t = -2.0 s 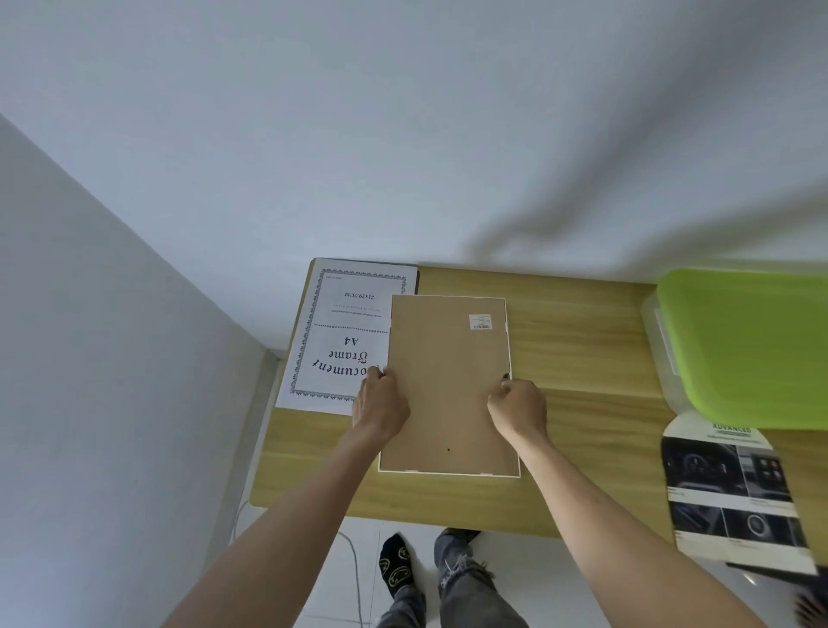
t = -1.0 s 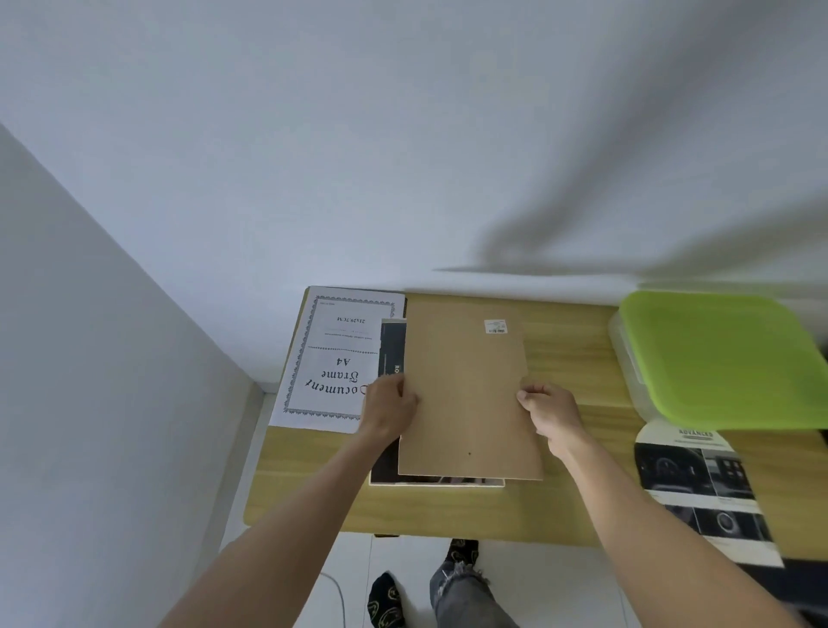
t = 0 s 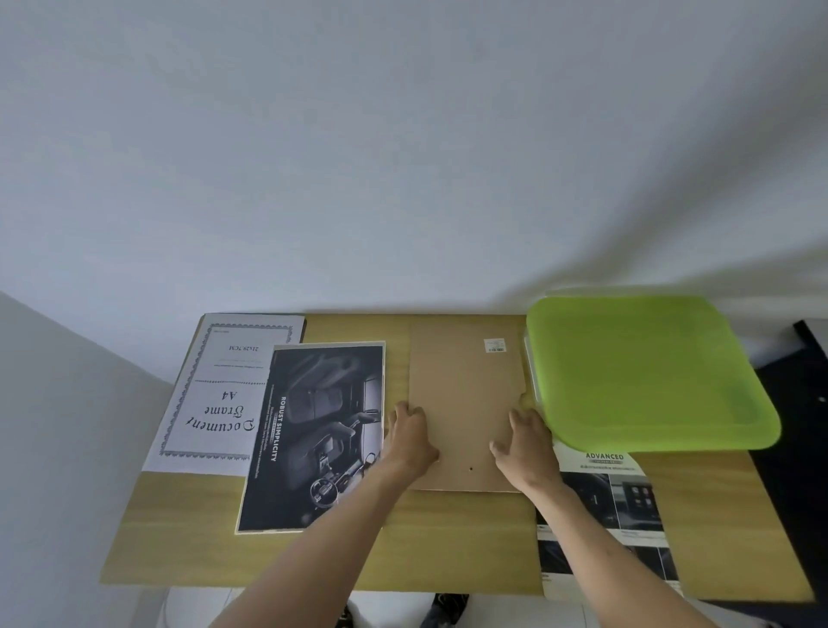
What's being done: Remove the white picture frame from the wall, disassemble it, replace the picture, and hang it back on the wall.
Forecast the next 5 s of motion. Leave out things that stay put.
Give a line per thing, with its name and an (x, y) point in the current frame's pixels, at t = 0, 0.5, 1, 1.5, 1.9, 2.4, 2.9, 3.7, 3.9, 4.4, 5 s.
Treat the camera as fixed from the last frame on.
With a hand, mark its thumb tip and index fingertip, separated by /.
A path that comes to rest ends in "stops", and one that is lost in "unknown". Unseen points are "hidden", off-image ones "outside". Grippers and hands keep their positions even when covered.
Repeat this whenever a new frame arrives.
black car interior print: (318, 434) (318, 434) (318, 434) (339, 428) (343, 429) (353, 421) (380, 417) (539, 516) (591, 529) (622, 514) (620, 508)
left hand: (439, 455)/(421, 425) (432, 452)/(421, 423) (392, 430)/(385, 397) (310, 495)/(264, 427) (303, 505)/(264, 431) (288, 487)/(254, 437) (292, 482)/(264, 447) (470, 524)/(459, 515) (523, 521)/(516, 516) (574, 507)/(552, 463) (603, 546)/(599, 492)
right hand: (495, 437)/(518, 407) (496, 441)/(514, 412) (465, 438)/(469, 408) (349, 471)/(378, 430) (328, 463)/(365, 442) (365, 443)/(357, 440) (412, 464)/(411, 443) (667, 564)/(653, 537) (725, 574)/(711, 551) (737, 550)/(754, 514) (695, 547)/(694, 498)

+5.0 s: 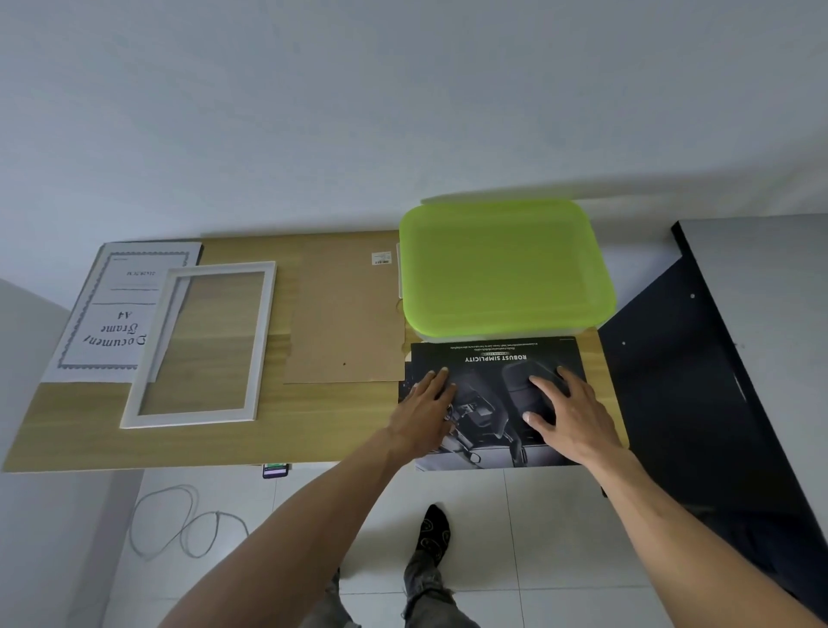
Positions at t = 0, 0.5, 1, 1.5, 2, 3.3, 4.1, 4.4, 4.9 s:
black car interior print: (501, 403) (502, 401) (480, 377) stops
white "Document Frame A4" sheet: (126, 309) (126, 309) (126, 309) (126, 309) (131, 310) (34, 280) (84, 285) (136, 269) (163, 304)
left hand: (450, 419)/(453, 376) (433, 402)/(422, 374) (259, 361)/(249, 344) (105, 368)/(99, 339) (105, 380)/(101, 348) outside outside outside (53, 300)/(48, 252)
right hand: (527, 413)/(535, 375) (496, 401)/(506, 370) (331, 362)/(344, 336) (133, 363)/(139, 335) (125, 365)/(134, 349) (14, 312)/(17, 272) (60, 225)/(80, 178) (157, 249)/(181, 209) (201, 305)/(207, 254)

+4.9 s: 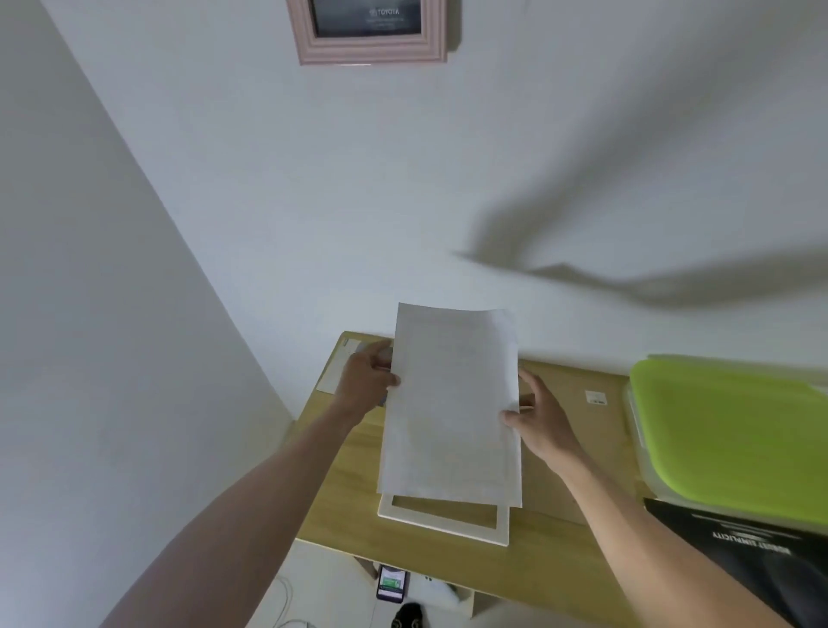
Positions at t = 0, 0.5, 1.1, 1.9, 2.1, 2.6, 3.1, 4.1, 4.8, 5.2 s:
large brown backing board: (576, 440) (576, 440) (576, 440) (576, 440) (576, 440) (576, 440) (574, 441) (537, 424) (458, 425) (458, 444)
white "Document Frame A4" sheet: (453, 405) (451, 442) (449, 445) (448, 443) (448, 443) (449, 444) (449, 444) (449, 444) (449, 444) hidden
left hand: (393, 386)/(397, 347) (402, 413)/(408, 390) (405, 433)/(410, 414) (401, 427)/(408, 415) (401, 427)/(407, 415) (427, 421)/(426, 406) (557, 473)/(537, 458) (497, 446)/(494, 410) (400, 459)/(404, 428) (399, 483)/(404, 452)
right hand: (504, 417)/(511, 373) (499, 447)/(505, 422) (485, 453)/(495, 433) (483, 454)/(483, 424) (482, 453)/(483, 424) (532, 451)/(538, 425) (608, 493)/(621, 471) (587, 468)/(600, 443) (486, 474)/(506, 448) (489, 496)/(507, 467)

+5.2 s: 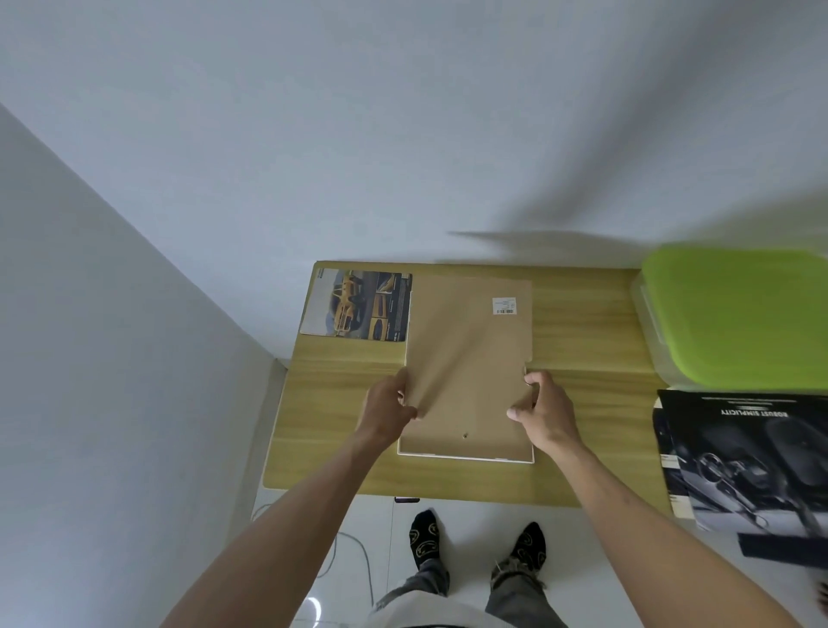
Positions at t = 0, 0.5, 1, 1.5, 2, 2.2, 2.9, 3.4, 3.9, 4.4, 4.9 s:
large brown backing board: (468, 366) (467, 379) (466, 379) (466, 377) (465, 374) (465, 373) (513, 368) (604, 336) hidden hidden hidden
large white picture frame: (467, 374) (467, 374) (467, 374) (467, 374) (467, 374) (465, 371) (517, 372) (623, 354) (815, 335) outside outside
white "Document Frame A4" sheet: hidden hidden hidden hidden hidden hidden hidden hidden (803, 330) outside outside
left hand: (417, 420)/(415, 387) (423, 419)/(414, 394) (417, 412)/(429, 329) (421, 394)/(433, 320) (431, 412)/(423, 330) (430, 372)/(416, 349) (469, 375)/(462, 324) (613, 363)/(638, 342) outside/(787, 234) outside outside
right hand: (511, 416)/(525, 384) (510, 415)/(521, 390) (506, 418)/(508, 330) (508, 407)/(500, 321) (505, 411)/(505, 333) (506, 387)/(520, 351) (554, 376)/(571, 344) (680, 272)/(658, 255) outside outside outside

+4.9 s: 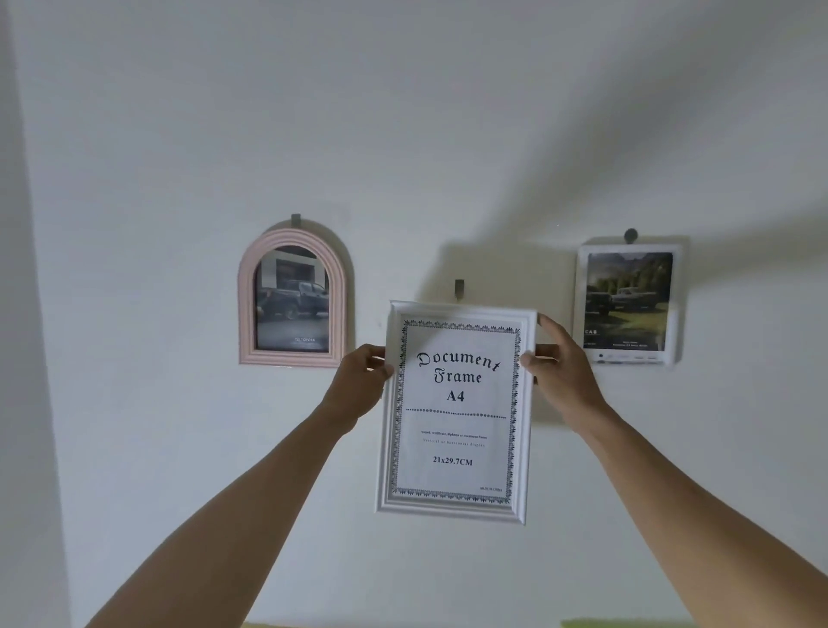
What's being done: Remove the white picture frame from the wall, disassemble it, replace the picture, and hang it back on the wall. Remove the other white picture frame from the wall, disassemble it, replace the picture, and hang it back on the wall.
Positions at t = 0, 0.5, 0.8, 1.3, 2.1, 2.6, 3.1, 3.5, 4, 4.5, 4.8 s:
large white picture frame: (455, 410) (456, 388) (455, 385) (457, 376) stops
white "Document Frame A4" sheet: (455, 412) (456, 389) (455, 387) stops
small white picture frame: (629, 303) (629, 303) (629, 303) (629, 303) (629, 303) (629, 303) (629, 303) (626, 309) (619, 324) (536, 392) (466, 472)
picture of trucks in a landscape: (629, 303) (629, 303) (629, 303) (629, 303) (629, 303) (629, 303) (629, 303) (627, 309) (620, 324) (537, 392) (466, 472)
left hand: (389, 366)/(394, 358) (395, 348)/(398, 340) (395, 351)/(399, 342) (396, 344)/(401, 333) (390, 350)/(392, 337) (406, 327)/(391, 305) (568, 304)/(555, 278) (594, 315)/(581, 303) (584, 327)/(578, 316) (496, 400)/(488, 389) (422, 479)/(417, 468)
right hand: (524, 356)/(532, 315) (513, 339)/(516, 301) (511, 338)/(509, 298) (514, 328)/(521, 293) (511, 342)/(509, 327) (542, 325)/(550, 308) (661, 301)/(689, 276) (673, 312)/(679, 291) (670, 325)/(676, 300) (585, 393)/(590, 367) (511, 477)/(519, 449)

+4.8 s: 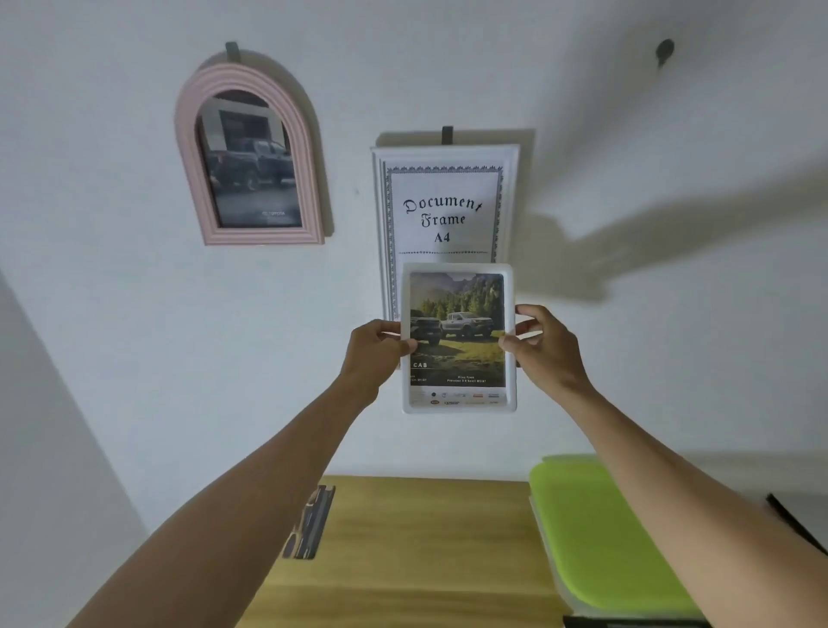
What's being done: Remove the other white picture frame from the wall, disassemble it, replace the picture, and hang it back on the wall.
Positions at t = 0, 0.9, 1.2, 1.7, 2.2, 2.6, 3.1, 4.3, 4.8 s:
small white picture frame: (458, 338) (377, 465) (364, 521) (392, 512) (389, 533) (367, 570) (358, 625) outside outside
picture of trucks in a landscape: (458, 338) hidden hidden hidden hidden hidden hidden outside outside
small brown backing board with stand: hidden hidden (364, 521) (392, 512) (389, 532) (366, 568) (357, 621) (404, 580) (477, 575)
left hand: (412, 346)/(407, 337) (372, 505)/(364, 497) (366, 513)/(358, 492) (367, 501)/(343, 444) (365, 513)/(348, 464) (338, 557)/(332, 504) (326, 594)/(326, 547) (366, 572)/(368, 537) (457, 602)/(442, 565)
right hand: (504, 339)/(512, 313) (365, 448)/(381, 444) (406, 485)/(397, 471) (431, 466)/(435, 436) (422, 493)/(422, 462) (402, 524)/(411, 508) (397, 596)/(406, 575) (438, 572)/(446, 557) (500, 582)/(514, 564)

